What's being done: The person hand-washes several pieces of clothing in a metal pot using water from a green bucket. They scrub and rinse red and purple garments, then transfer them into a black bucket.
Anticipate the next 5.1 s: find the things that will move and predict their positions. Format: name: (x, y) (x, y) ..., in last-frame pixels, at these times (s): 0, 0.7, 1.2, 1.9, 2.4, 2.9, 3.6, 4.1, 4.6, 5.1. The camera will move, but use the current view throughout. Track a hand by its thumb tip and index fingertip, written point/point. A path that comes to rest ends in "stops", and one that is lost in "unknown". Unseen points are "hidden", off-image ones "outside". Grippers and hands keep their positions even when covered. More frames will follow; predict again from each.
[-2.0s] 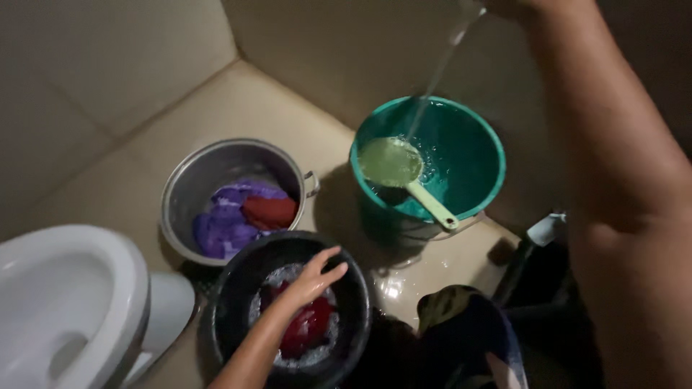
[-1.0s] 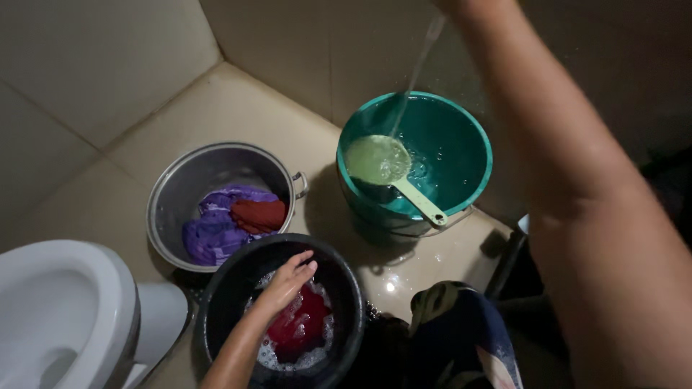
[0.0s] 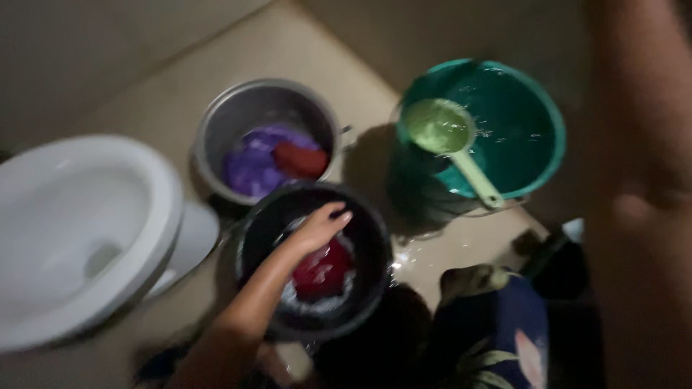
red garment: (321, 270) (309, 252) (319, 269) (316, 237) (295, 239) (285, 228) (304, 238) (294, 241) (282, 249) (286, 276)
left hand: (348, 217)/(342, 206) (304, 221)/(298, 211) (309, 245)/(300, 219) (315, 246)/(301, 228) (307, 209)/(305, 207) (278, 194)/(275, 193) (298, 218)/(288, 213) (296, 203)/(284, 217) (286, 208)/(287, 196) (289, 241)/(278, 226)
right hand: (314, 123)/(317, 135) (269, 151)/(275, 166) (277, 213)/(282, 214) (332, 224)/(332, 220) (310, 242)/(316, 209) (322, 212)/(328, 213) (326, 236)/(326, 211) (325, 222)/(320, 218) (319, 252)/(302, 209) (263, 173)/(255, 168)

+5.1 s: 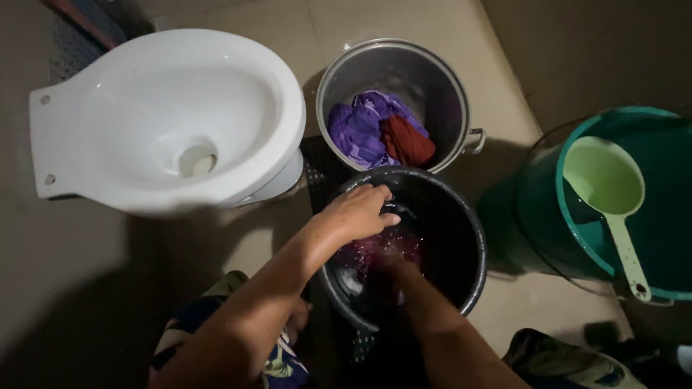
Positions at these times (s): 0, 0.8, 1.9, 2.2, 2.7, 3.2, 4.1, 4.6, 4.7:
red garment: (381, 253) (536, 219) (415, 217) (536, 114) (420, 200) (444, 180) (431, 168) (408, 193) (413, 201)
left hand: (396, 218)/(386, 195) (411, 214)/(414, 187) (410, 224)/(407, 158) (426, 221)/(424, 164) (402, 198)/(402, 155) (457, 198)/(460, 125) (366, 152)/(416, 157) (409, 174)/(411, 158) (415, 186)/(422, 172)
right hand: (389, 130)/(384, 120) (664, 171)/(659, 152) (429, 199)/(423, 189) (623, 135)/(659, 83) (441, 212)/(437, 186) (409, 210)/(425, 193) (480, 163)/(481, 146) (476, 217)/(411, 200) (479, 211)/(414, 195)

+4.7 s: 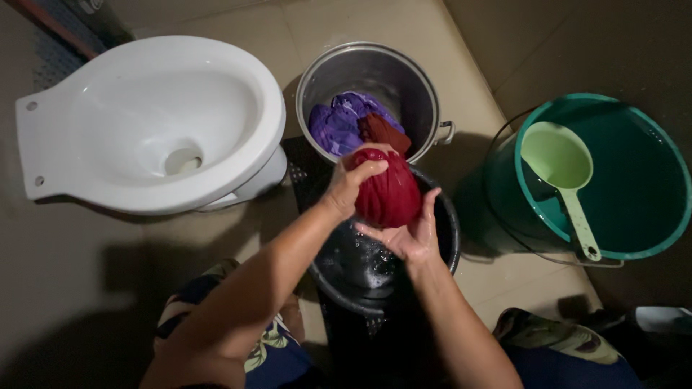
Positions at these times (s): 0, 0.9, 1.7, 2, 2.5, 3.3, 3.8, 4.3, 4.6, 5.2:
red garment: (386, 189) (378, 239) (385, 252) (395, 157) (401, 105) (373, 85) stops
black bucket: (382, 238) (382, 238) (382, 238) (382, 238) (382, 238) (376, 237) (362, 242) (375, 242) (383, 247) (381, 247)
left hand: (379, 166)/(386, 155) (398, 199)/(396, 215) (406, 235)/(393, 231) (359, 124)/(369, 132) (356, 109)/(350, 101) (328, 220)/(302, 195) (348, 184)/(329, 197) (386, 181)/(381, 186) (382, 169)/(381, 169) (372, 182)/(370, 181)
right hand: (439, 188)/(385, 181) (366, 298)/(342, 273) (330, 291)/(321, 280) (439, 175)/(440, 161) (432, 127)/(416, 119) (359, 310)/(348, 283) (382, 288)/(374, 262) (412, 274)/(405, 250) (430, 266)/(429, 245) (420, 263)/(419, 247)

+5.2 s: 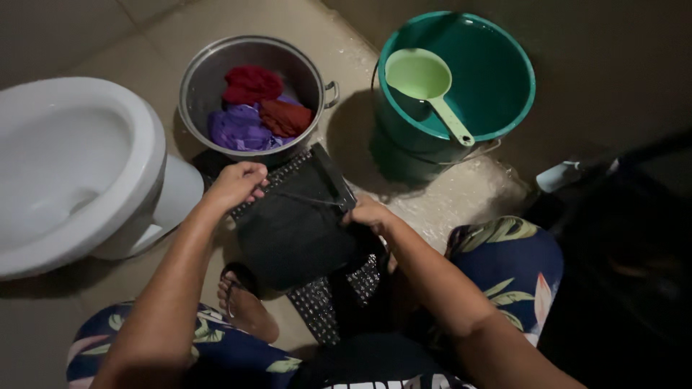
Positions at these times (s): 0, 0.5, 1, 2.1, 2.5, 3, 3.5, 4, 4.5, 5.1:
red garment: (252, 85) (252, 85) (252, 85) hidden hidden (247, 133) (241, 164) (228, 148) (215, 155) (234, 174)
black bucket: (294, 221) (293, 224) (303, 152) outside outside outside (260, 20) (225, 63) (225, 74) (225, 74)
metal pot: (252, 97) (252, 97) (252, 97) (236, 109) (232, 106) (271, 172) (283, 207) (283, 209) (275, 213) (279, 204)
light green water dipper: (419, 77) (419, 77) (419, 77) (419, 77) (419, 77) (419, 77) (419, 77) (419, 77) (419, 77) (415, 64)
left hand: (262, 169)/(265, 171) (253, 190)/(253, 183) (209, 169)/(208, 164) (283, 168)/(270, 149) (277, 159)/(275, 159) (314, 242)/(314, 241) (327, 281)/(329, 276) (327, 279)/(329, 277) (331, 278)/(331, 278) (321, 277)/(320, 268)
right hand: (342, 222)/(338, 209) (342, 221)/(338, 210) (371, 188)/(359, 173) (292, 76)/(297, 55) (297, 79)/(303, 56) (293, 91)/(305, 75) (286, 100)/(282, 92) (256, 142)/(241, 111) (334, 86)/(340, 49) (419, 94)/(424, 97)

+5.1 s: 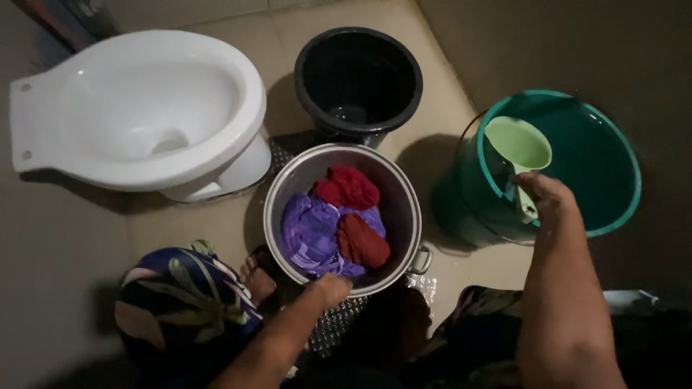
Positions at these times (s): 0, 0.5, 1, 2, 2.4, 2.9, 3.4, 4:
light green water dipper: (518, 146) (521, 151) (564, 120) (406, 148) (400, 134) (587, 134) (524, 160) (540, 111)
left hand: (340, 300)/(343, 291) (359, 259)/(343, 252) (355, 208)/(351, 195) (340, 184)/(337, 182) (345, 179)/(346, 176) (362, 194)/(364, 187) (352, 199)/(350, 189) (350, 196)/(350, 187)
right hand: (516, 178)/(517, 182) (515, 169)/(510, 166) (528, 153)/(529, 158) (417, 214)/(420, 206) (418, 212)/(425, 196) (557, 185)/(555, 195) (525, 192)/(524, 194) (536, 165)/(535, 175)

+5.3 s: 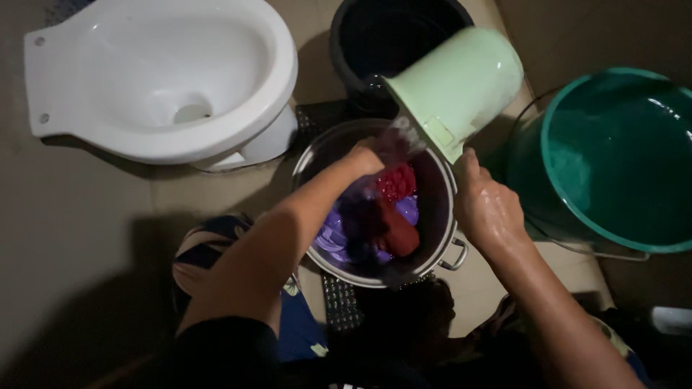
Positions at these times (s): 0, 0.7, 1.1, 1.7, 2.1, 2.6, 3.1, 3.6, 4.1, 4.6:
light green water dipper: (454, 92) (647, 173) (627, 140) (573, 90) (452, 140) (458, 103) (661, 157) (627, 129) (562, 89) (468, 124)
left hand: (390, 160)/(392, 144) (398, 173)/(402, 167) (399, 173)/(401, 167) (396, 161)/(399, 156) (388, 163)/(392, 158) (394, 158)/(394, 153) (392, 167)/(390, 161) (393, 169)/(390, 162) stops
right hand: (470, 190)/(473, 150) (590, 203)/(602, 197) (621, 175)/(608, 175) (577, 183)/(573, 173) (457, 206)/(472, 175) (470, 200)/(477, 158) (616, 196)/(627, 192) (617, 179)/(619, 176) (577, 184)/(582, 165) (489, 192)/(492, 152)

